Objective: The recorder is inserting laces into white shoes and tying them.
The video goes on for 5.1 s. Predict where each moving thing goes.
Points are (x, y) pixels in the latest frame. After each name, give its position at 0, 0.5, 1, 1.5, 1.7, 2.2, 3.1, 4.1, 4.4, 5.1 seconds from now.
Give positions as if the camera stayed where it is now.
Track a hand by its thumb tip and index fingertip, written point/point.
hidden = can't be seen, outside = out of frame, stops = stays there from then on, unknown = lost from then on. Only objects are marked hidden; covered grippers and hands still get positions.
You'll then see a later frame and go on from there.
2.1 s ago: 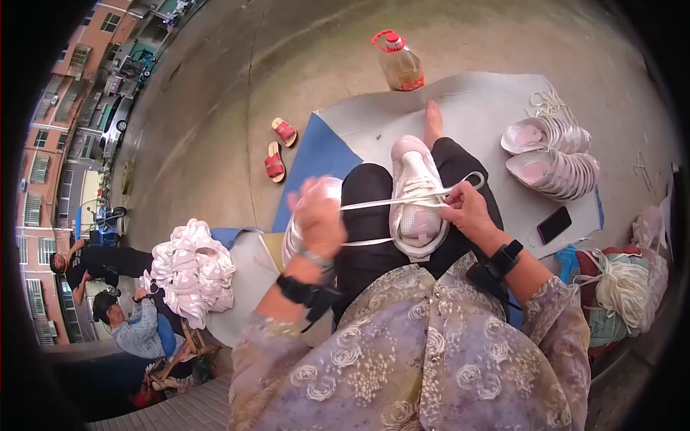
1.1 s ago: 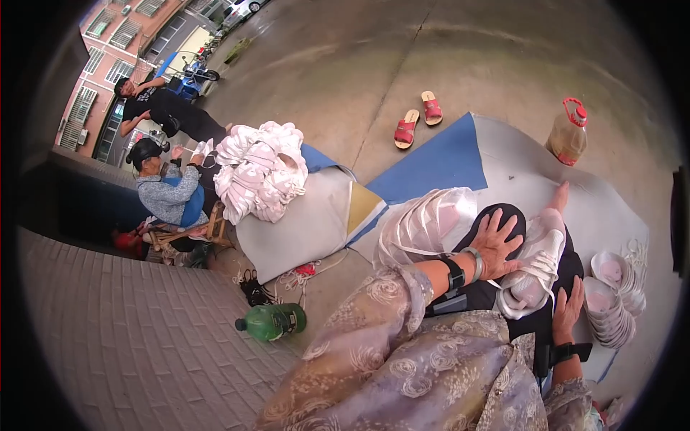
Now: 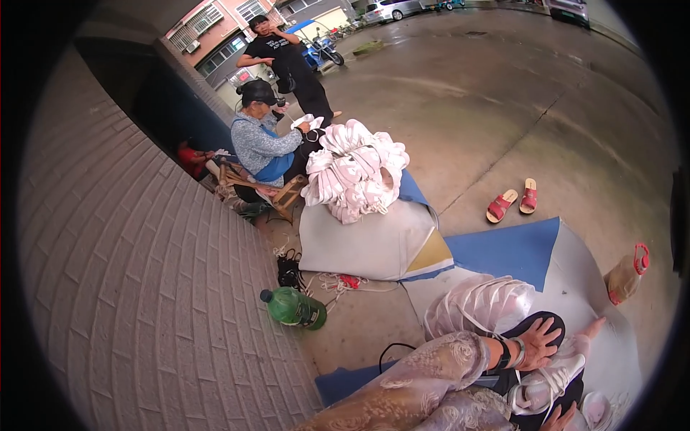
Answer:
right hand: (559, 406)/(575, 401) (559, 406)/(576, 401) (559, 404)/(575, 400) (558, 404)/(574, 400) (558, 404)/(575, 400) (557, 406)/(573, 399) (556, 413)/(573, 407) (547, 401)/(564, 394) (534, 399)/(560, 391) (550, 403)/(553, 402)

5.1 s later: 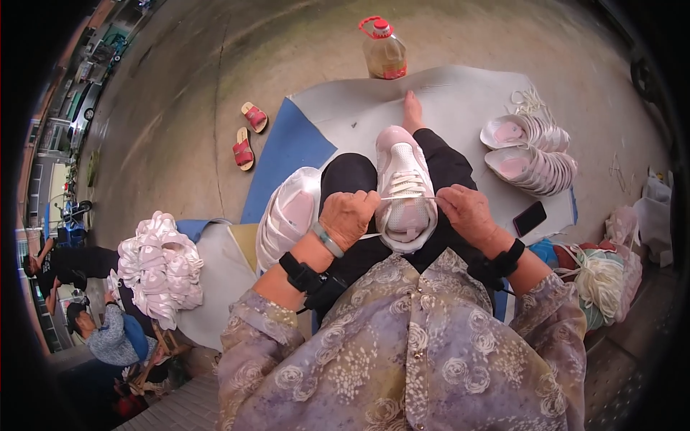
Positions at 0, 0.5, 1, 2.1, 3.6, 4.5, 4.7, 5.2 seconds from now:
white and pink shoe upper: (404, 191) (404, 191) (402, 193) (398, 180) (389, 200) (414, 190) stops
left hand: (370, 204)/(369, 205) (352, 206)/(357, 205) (309, 190)/(316, 183) (442, 196)/(444, 195) (179, 170)/(182, 164) (400, 211)/(402, 207) (392, 210)/(391, 206) (400, 205)/(398, 199)
right hand: (438, 203)/(440, 198) (450, 202)/(452, 201) (408, 177)/(407, 175) (633, 147)/(621, 122) (613, 184)/(610, 174) (446, 190)/(442, 190) (449, 192)/(445, 190) (428, 203)/(422, 194)

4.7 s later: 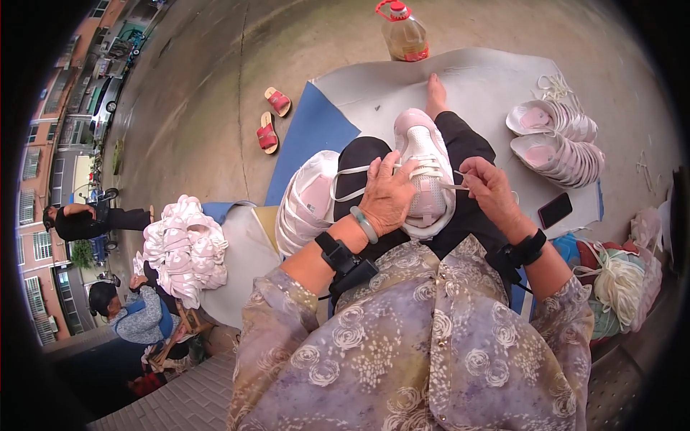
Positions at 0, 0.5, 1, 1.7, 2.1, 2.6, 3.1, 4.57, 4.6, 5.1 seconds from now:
left hand: (409, 195)/(407, 191) (417, 190)/(415, 184) (417, 188)/(418, 184) (421, 183)/(422, 177) (417, 194)/(418, 188) (405, 195)/(397, 188) (407, 187)/(404, 177) (412, 195)/(417, 188) stops
right hand: (468, 178)/(463, 176) (445, 189)/(438, 180) (441, 190)/(440, 183) (440, 181)/(438, 178) (531, 219)/(532, 220) (474, 201)/(475, 200) (541, 192)/(540, 191) (448, 190)/(444, 185) stops

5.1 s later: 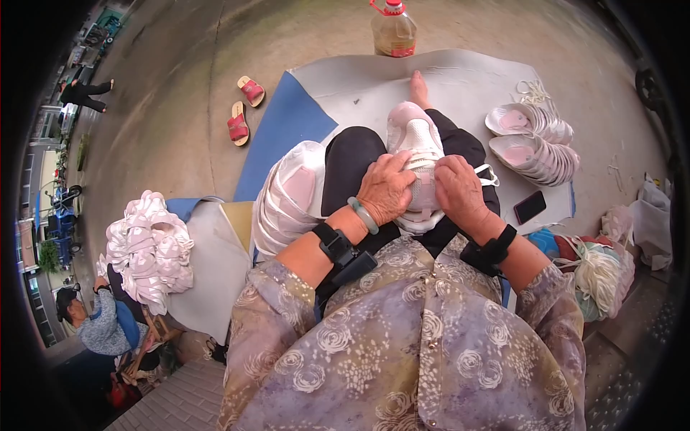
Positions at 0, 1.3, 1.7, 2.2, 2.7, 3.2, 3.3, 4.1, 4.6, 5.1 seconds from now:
left hand: (405, 188)/(411, 178) (411, 180)/(407, 177) (350, 175)/(347, 174) (362, 183)/(364, 165) (355, 178)/(354, 174) (262, 213)/(259, 211) (260, 217)/(257, 214) (399, 192)/(398, 173) (407, 187)/(404, 168) (414, 183)/(412, 167)
right hand: (439, 183)/(437, 177) (436, 182)/(433, 182) (467, 161)/(461, 156) (470, 188)/(468, 177) (505, 191)/(503, 181) (537, 203)/(536, 191) (540, 201)/(539, 189) (432, 175)/(432, 174) (449, 176)/(444, 162) (439, 172)/(438, 169)

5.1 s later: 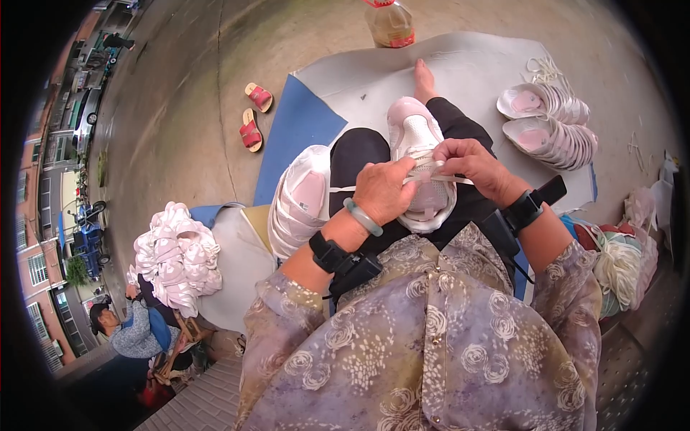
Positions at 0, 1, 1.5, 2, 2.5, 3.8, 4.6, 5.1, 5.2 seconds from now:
white and pink shoe upper: (422, 165) (417, 152) (417, 153) (417, 160) stops
left hand: (416, 183)/(413, 167) (434, 180)/(433, 178) (423, 168)/(418, 167) (427, 184)/(420, 182) (392, 187)/(384, 188) (309, 205)/(313, 197) (254, 218)/(257, 216) (280, 217)/(282, 224) (333, 215)/(333, 225)
right hand: (441, 171)/(440, 168) (441, 176)/(433, 167) (432, 167)/(429, 163) (443, 182)/(444, 182) (448, 173)/(457, 176) (468, 186)/(466, 181) (548, 180)/(547, 176) (553, 167)/(553, 173) (510, 178)/(512, 190)

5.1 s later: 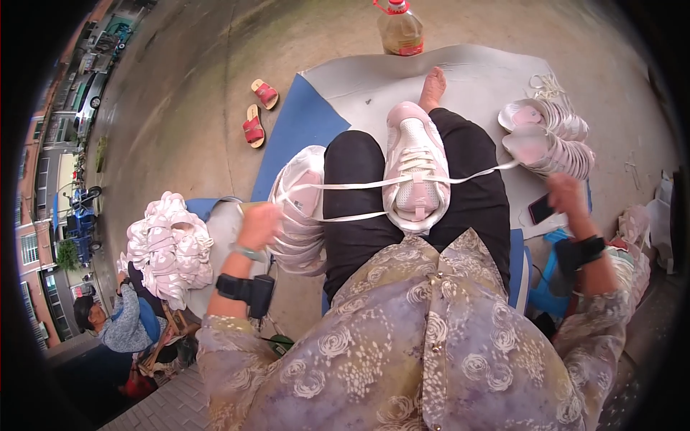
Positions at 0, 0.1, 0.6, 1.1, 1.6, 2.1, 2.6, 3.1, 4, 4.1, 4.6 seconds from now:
white and pink shoe upper: (415, 169) (415, 169) (415, 169) (419, 170) (418, 169) (421, 169) (423, 167) (424, 167) (419, 164) (419, 164) (419, 153)
white shoelace: (417, 170) (416, 171) (420, 169) (422, 168) (420, 168) (424, 166) (424, 165) (424, 166) (420, 157) (419, 158) (420, 148)
left hand: (277, 213)/(279, 220) (330, 213)/(330, 223) (390, 157)/(391, 170) (388, 172)/(390, 178) (390, 179)/(390, 183) (394, 172)/(394, 181) (402, 172)/(395, 175) (408, 185)/(395, 177) (399, 180)/(390, 171) (400, 179)/(392, 173) (402, 177)/(399, 171)
right hand: (549, 177)/(549, 183) (507, 186)/(508, 197) (459, 165)/(457, 169) (455, 175)/(456, 179) (448, 177)/(452, 176) (452, 181)/(462, 182) (448, 186)/(458, 191) (441, 197)/(462, 199) (447, 180)/(461, 184) (442, 181)/(454, 181) (409, 178)/(410, 174)

